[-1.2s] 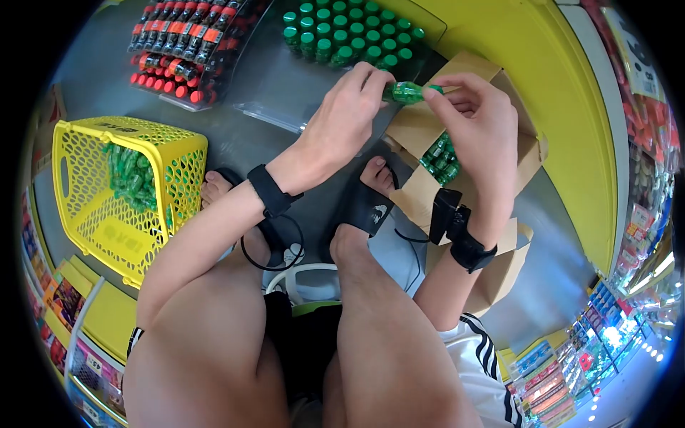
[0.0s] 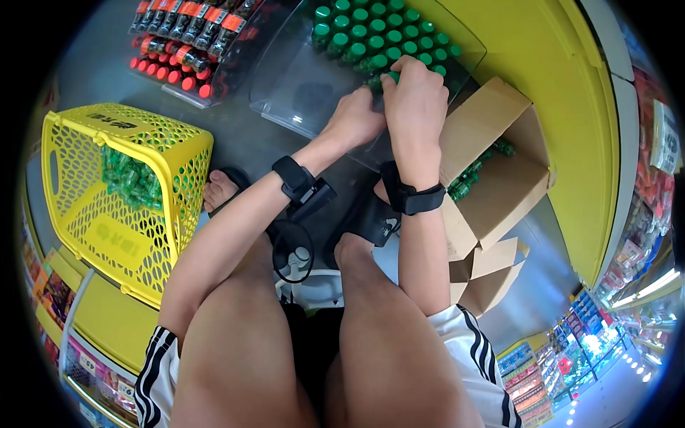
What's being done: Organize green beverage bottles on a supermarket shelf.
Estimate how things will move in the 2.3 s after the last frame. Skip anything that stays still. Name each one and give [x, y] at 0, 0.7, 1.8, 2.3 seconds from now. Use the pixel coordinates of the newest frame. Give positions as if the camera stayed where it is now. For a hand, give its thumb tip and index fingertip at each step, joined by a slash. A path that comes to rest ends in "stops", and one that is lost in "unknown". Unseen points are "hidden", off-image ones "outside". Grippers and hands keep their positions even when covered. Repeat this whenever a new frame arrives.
small green bottle with green cap: [381, 82] [384, 80] [382, 80] [368, 67]
left hand: [389, 111]/[371, 104] [398, 106]/[382, 88] [392, 108]/[373, 80] [371, 114]/[382, 95]

